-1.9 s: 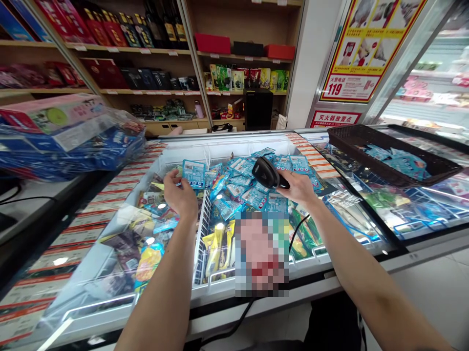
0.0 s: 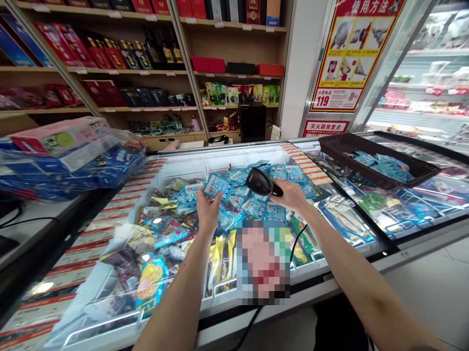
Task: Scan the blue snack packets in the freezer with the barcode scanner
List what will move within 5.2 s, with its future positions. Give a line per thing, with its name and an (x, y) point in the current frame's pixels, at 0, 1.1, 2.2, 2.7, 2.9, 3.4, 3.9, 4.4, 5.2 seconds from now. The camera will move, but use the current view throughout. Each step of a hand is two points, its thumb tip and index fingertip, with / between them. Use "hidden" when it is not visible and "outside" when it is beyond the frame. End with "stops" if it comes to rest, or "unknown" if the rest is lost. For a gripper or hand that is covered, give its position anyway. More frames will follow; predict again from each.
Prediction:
black barcode scanner: (260, 182) (251, 194) (263, 183) (270, 177) (270, 177) (268, 180) (268, 179) (260, 187) (255, 195)
blue snack packet: (218, 185) (222, 185) (212, 183) (193, 192) hidden hidden hidden hidden hidden
blue snack packet: hidden hidden hidden hidden hidden hidden (242, 175) (218, 177) (226, 179)
left hand: (222, 193)/(211, 186) (225, 195)/(216, 187) (214, 192)/(202, 185) (183, 196)/(182, 192) (197, 191)/(194, 188) (230, 185)/(226, 187) (240, 178)/(235, 185) (220, 188)/(216, 187) (226, 189)/(221, 188)
right hand: (272, 194)/(269, 182) (264, 206)/(260, 196) (271, 196)/(271, 185) (276, 190)/(279, 181) (276, 190)/(279, 182) (275, 192)/(277, 182) (275, 192)/(277, 183) (271, 200)/(269, 188) (266, 207)/(264, 195)

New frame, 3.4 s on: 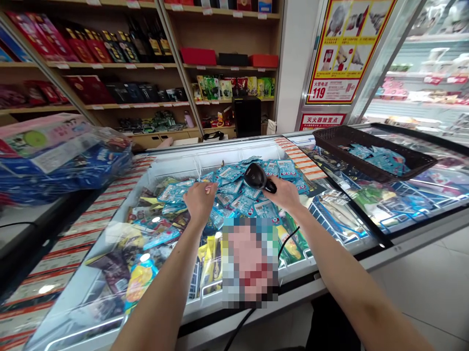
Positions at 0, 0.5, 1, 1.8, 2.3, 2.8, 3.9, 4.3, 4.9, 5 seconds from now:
black barcode scanner: (256, 177) (257, 177) (248, 186) (243, 194) (242, 195) (243, 193) (248, 187) stops
blue snack packet: hidden (231, 173) (204, 175) (212, 178) (214, 177) (212, 177) (183, 189) (174, 193) hidden hidden
left hand: (216, 184)/(214, 186) (229, 176)/(224, 183) (206, 188)/(203, 186) (212, 188)/(208, 187) (214, 188)/(210, 189) (212, 188)/(207, 190) (209, 197)/(206, 188) (196, 198)/(196, 190) (214, 193)/(211, 187) (222, 193)/(216, 187)
right hand: (265, 190)/(267, 180) (265, 190)/(267, 180) (260, 199)/(257, 186) (254, 206)/(253, 194) (255, 207)/(252, 194) (255, 207)/(252, 193) (260, 200)/(259, 189) stops

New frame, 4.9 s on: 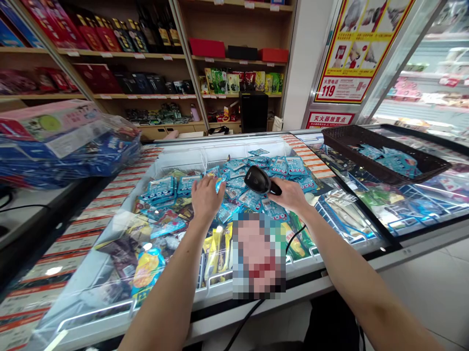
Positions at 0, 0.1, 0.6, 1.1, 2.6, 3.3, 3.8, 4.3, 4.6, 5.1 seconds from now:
blue snack packet: hidden hidden (222, 185) (230, 180) (223, 173) (195, 181) (185, 185) stops
blue snack packet: hidden hidden hidden hidden hidden hidden hidden (225, 185) (221, 183) (217, 177)
left hand: (223, 185)/(220, 179) (230, 186)/(224, 180) (231, 187)/(225, 185) (220, 181)/(217, 181) (216, 180)/(213, 174) (209, 184)/(202, 173) (225, 186)/(225, 180) (231, 188)/(225, 175) (216, 180)/(212, 176) (213, 178)/(209, 173)

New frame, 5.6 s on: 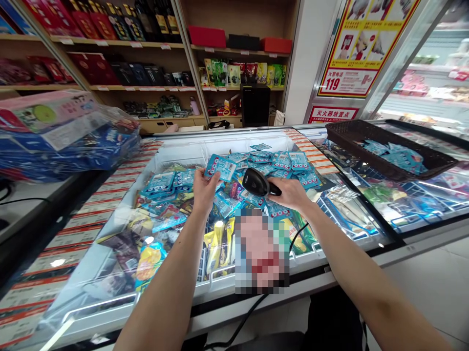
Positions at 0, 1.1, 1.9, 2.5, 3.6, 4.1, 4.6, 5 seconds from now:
blue snack packet: (221, 169) (223, 170) (226, 171) (217, 169) (200, 186) stops
blue snack packet: hidden hidden hidden hidden (238, 198) (230, 180) (234, 174) (234, 171)
left hand: (220, 174)/(210, 171) (222, 176)/(216, 174) (225, 177)/(218, 173) (217, 174)/(208, 170) (252, 196)/(239, 191) (231, 182)/(222, 173) (236, 182)/(229, 170) (234, 183)/(229, 168)

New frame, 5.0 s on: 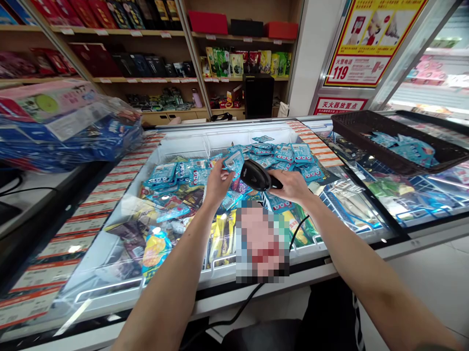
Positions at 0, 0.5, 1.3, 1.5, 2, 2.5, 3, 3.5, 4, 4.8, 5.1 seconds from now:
black barcode scanner: (256, 175) (257, 176) (263, 166) (268, 161) (275, 156) (271, 159) (269, 162) (263, 169) (259, 173) stops
blue snack packet: (234, 162) (233, 161) (218, 161) (203, 167) stops
blue snack packet: hidden hidden hidden hidden hidden (256, 187) (247, 176) (236, 163) stops
left hand: (234, 175)/(230, 160) (233, 174)/(230, 162) (215, 169)/(204, 154) (204, 171)/(196, 159) (243, 176)/(240, 176) (266, 190)/(261, 189) (236, 168)/(234, 169) (231, 168)/(223, 165) (235, 171)/(227, 178) (236, 171)/(232, 174) (235, 171)/(233, 171)
right hand: (268, 188)/(266, 175) (269, 188)/(267, 175) (275, 181)/(273, 166) (277, 176)/(279, 161) (283, 171)/(286, 159) (280, 174)/(283, 161) (278, 176)/(280, 163) (275, 182)/(273, 169) (272, 186)/(269, 172) stops

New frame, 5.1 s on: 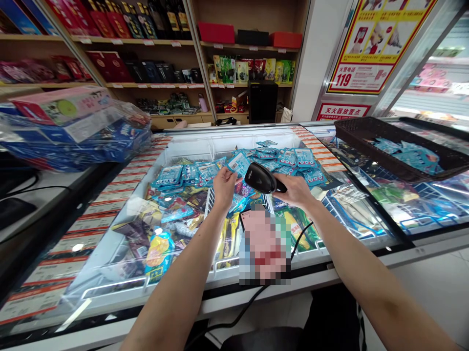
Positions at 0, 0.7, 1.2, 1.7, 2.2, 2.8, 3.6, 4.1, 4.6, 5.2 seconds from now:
black barcode scanner: (261, 178) (263, 178) (264, 176) (265, 176) (257, 176) (271, 166) (269, 170) (266, 174) (269, 170) (260, 181)
blue snack packet: (239, 164) (208, 175) (201, 178) hidden hidden hidden hidden hidden hidden hidden
blue snack packet: hidden hidden hidden hidden hidden hidden (243, 159) (242, 164) (233, 169) (232, 171)
left hand: (239, 174)/(237, 174) (225, 175)/(222, 164) (217, 178)/(219, 176) (215, 178)/(220, 177) (216, 180)/(218, 177) (223, 174)/(224, 171) (245, 165)/(243, 160) (246, 170)/(235, 160) (230, 171)/(221, 164) (228, 172)/(226, 168)
right hand: (273, 191)/(271, 178) (275, 190)/(272, 176) (276, 188)/(274, 175) (276, 187)/(274, 174) (268, 188)/(266, 172) (281, 178)/(282, 165) (278, 180)/(278, 168) (278, 183)/(277, 172) (279, 180)/(279, 165) (272, 190)/(271, 180)

